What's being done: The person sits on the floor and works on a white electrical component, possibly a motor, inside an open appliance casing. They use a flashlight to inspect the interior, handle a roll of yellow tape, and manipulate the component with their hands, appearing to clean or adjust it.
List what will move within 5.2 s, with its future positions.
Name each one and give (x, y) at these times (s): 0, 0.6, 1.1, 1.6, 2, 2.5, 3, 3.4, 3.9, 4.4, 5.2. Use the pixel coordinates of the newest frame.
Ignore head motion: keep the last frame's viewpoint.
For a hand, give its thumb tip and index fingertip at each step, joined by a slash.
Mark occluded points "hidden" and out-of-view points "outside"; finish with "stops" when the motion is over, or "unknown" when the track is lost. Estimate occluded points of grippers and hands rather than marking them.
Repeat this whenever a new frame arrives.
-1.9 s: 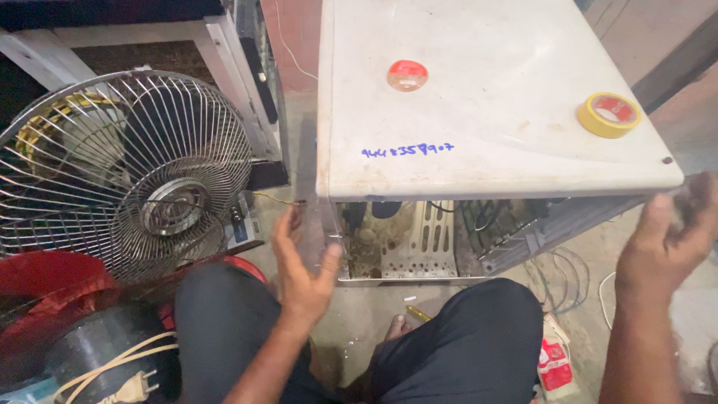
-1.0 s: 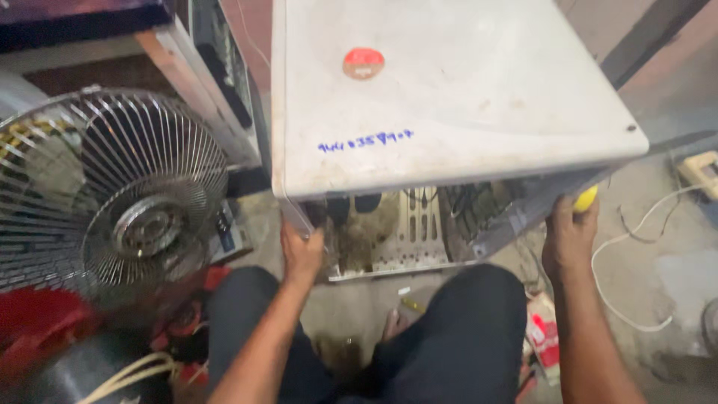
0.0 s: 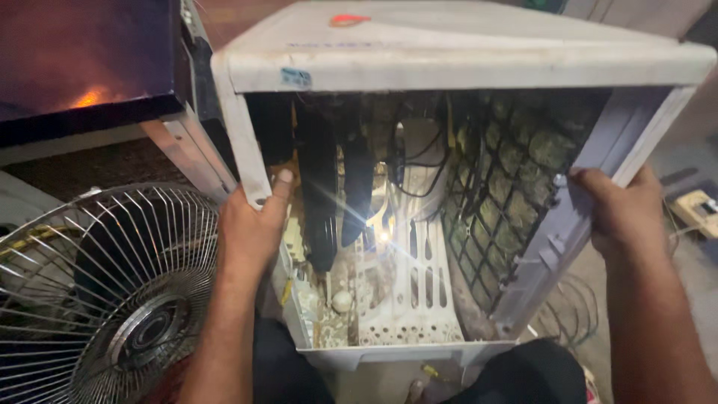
white air cooler casing: (432, 168) (419, 187) (413, 186) stops
yellow tape roll: hidden (606, 202) (431, 314) (406, 345) (429, 335) (430, 324) (420, 327) (387, 308) (368, 312) (370, 309) (344, 294)
left hand: (285, 177)/(275, 183) (279, 195)/(276, 179) (408, 337)/(402, 310) (391, 321)/(399, 328) (347, 290)/(344, 270) (349, 245)/(346, 217) (426, 354)/(419, 303) (404, 320)/(385, 290) (380, 322)/(363, 293) (383, 316)/(365, 291) (349, 288)/(353, 286)
right hand: (578, 175)/(595, 152) (600, 208)/(576, 198) (429, 327)/(438, 305) (395, 354)/(407, 331) (424, 335)/(425, 317) (429, 327)/(427, 316) (421, 318)/(420, 303) (448, 252)/(443, 243) (413, 210)/(412, 192) (415, 207)/(419, 204) (440, 231)/(447, 232)

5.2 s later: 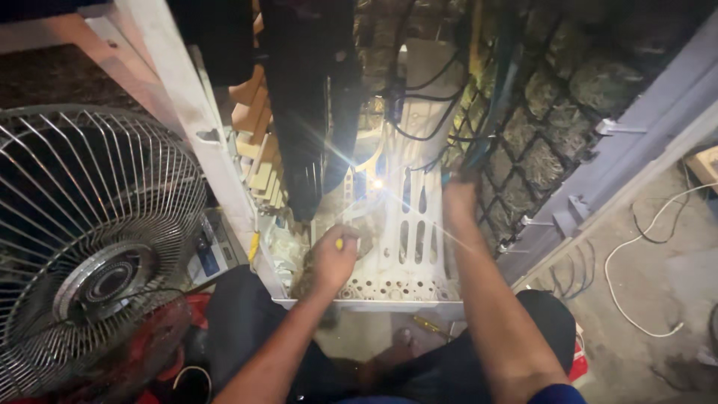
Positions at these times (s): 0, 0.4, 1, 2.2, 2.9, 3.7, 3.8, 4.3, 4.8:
yellow tape roll: (346, 244) (370, 243) hidden hidden hidden hidden hidden hidden hidden
teal cable: (494, 118) (474, 109) (467, 120) hidden hidden (476, 124) (477, 124) (469, 116) (466, 111)
left hand: (351, 236)/(356, 235) (384, 211)/(388, 216) (390, 217)/(394, 220) (392, 221)/(397, 220) (386, 218)/(383, 213) (376, 201)/(377, 182) (378, 205)/(380, 196) (391, 218)/(390, 207) (382, 217)/(380, 212)
right hand: (455, 173)/(462, 174) (448, 151)/(447, 152) (445, 218)/(446, 211) (439, 218)/(422, 232) (450, 218)/(439, 218) (435, 177)/(434, 174) (440, 172)/(429, 176) (434, 175)/(425, 180) (436, 175)/(424, 181)

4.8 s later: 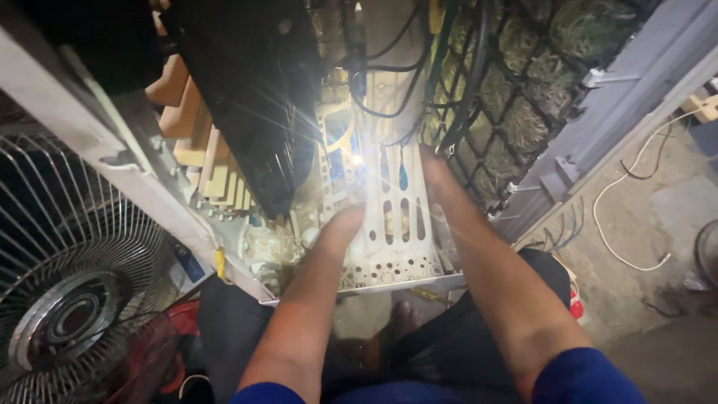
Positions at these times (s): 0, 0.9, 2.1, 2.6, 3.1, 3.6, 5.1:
teal cable: (435, 73) (422, 94) (432, 94) (434, 83) (438, 79) (427, 72) (428, 76)
left hand: (365, 198)/(362, 193) (373, 198)/(376, 196) (363, 192)/(372, 197) (357, 195)/(364, 199) (358, 191)/(374, 192) (375, 178)/(388, 188) (381, 177)/(386, 179)
right hand: (413, 148)/(402, 155) (420, 199)/(405, 210) (419, 187)/(398, 198) (405, 194)/(395, 203) (398, 196)/(390, 203) (423, 189)/(412, 179) (450, 132)/(455, 114)

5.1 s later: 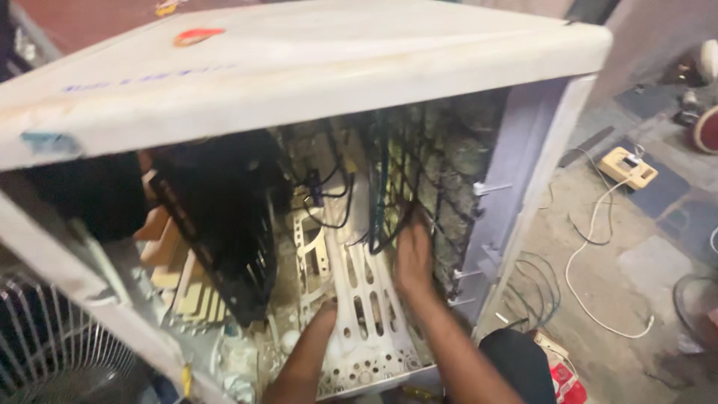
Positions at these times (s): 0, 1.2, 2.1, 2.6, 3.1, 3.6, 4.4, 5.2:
left hand: (357, 273)/(362, 273) (334, 308)/(338, 304) (361, 285)/(359, 277) (357, 301)/(355, 288) (342, 324)/(344, 309) (341, 318)/(341, 299) (319, 320)/(322, 312) (321, 324)/(335, 306)
right hand: (407, 229)/(410, 213) (377, 107)/(381, 82) (400, 112)/(408, 88) (423, 104)/(434, 80) unknown

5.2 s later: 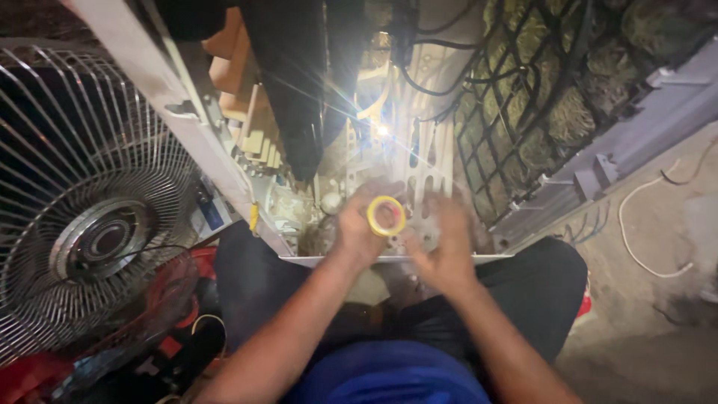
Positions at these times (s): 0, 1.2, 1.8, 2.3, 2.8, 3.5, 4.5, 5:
yellow tape roll: (386, 215) (437, 224) (399, 246) (383, 237) (392, 233) stops
left hand: (369, 194)/(385, 182) (436, 240)/(432, 203) (378, 236)/(386, 231) (358, 233)/(370, 224) (377, 216)/(404, 221) (380, 218)/(389, 218) stops
right hand: (420, 228)/(437, 206) (440, 249)/(443, 234) (403, 265)/(410, 250) (383, 257)/(406, 237) (376, 255)/(410, 222) (383, 256)/(404, 242) (384, 253)/(404, 228) (384, 253)/(404, 239)

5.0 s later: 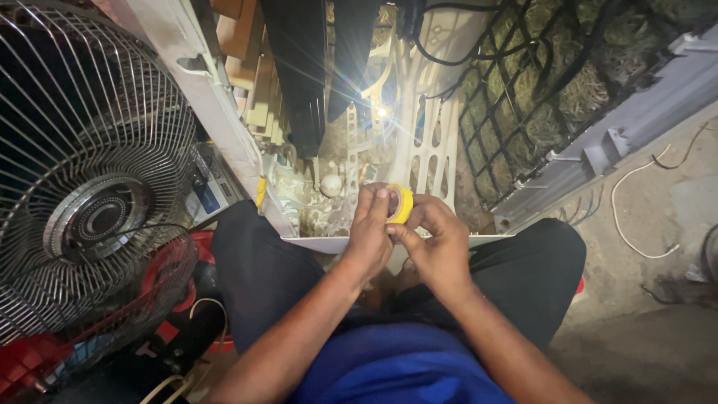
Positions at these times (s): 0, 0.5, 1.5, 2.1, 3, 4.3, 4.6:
yellow tape roll: (397, 204) (399, 203) (392, 198) (382, 199) (386, 192) (414, 227) (531, 277)
left hand: (381, 192)/(391, 191) (383, 191)/(393, 189) (381, 186)/(382, 182) (368, 184)/(377, 184) (371, 177)/(376, 177) (389, 197)/(395, 202) (342, 164)/(336, 153)
right hand: (391, 225)/(413, 211) (394, 224)/(411, 207) (410, 215)/(422, 200) (389, 221)/(398, 193) (411, 208)/(411, 195) (417, 243)/(422, 207) (520, 295)/(537, 256)

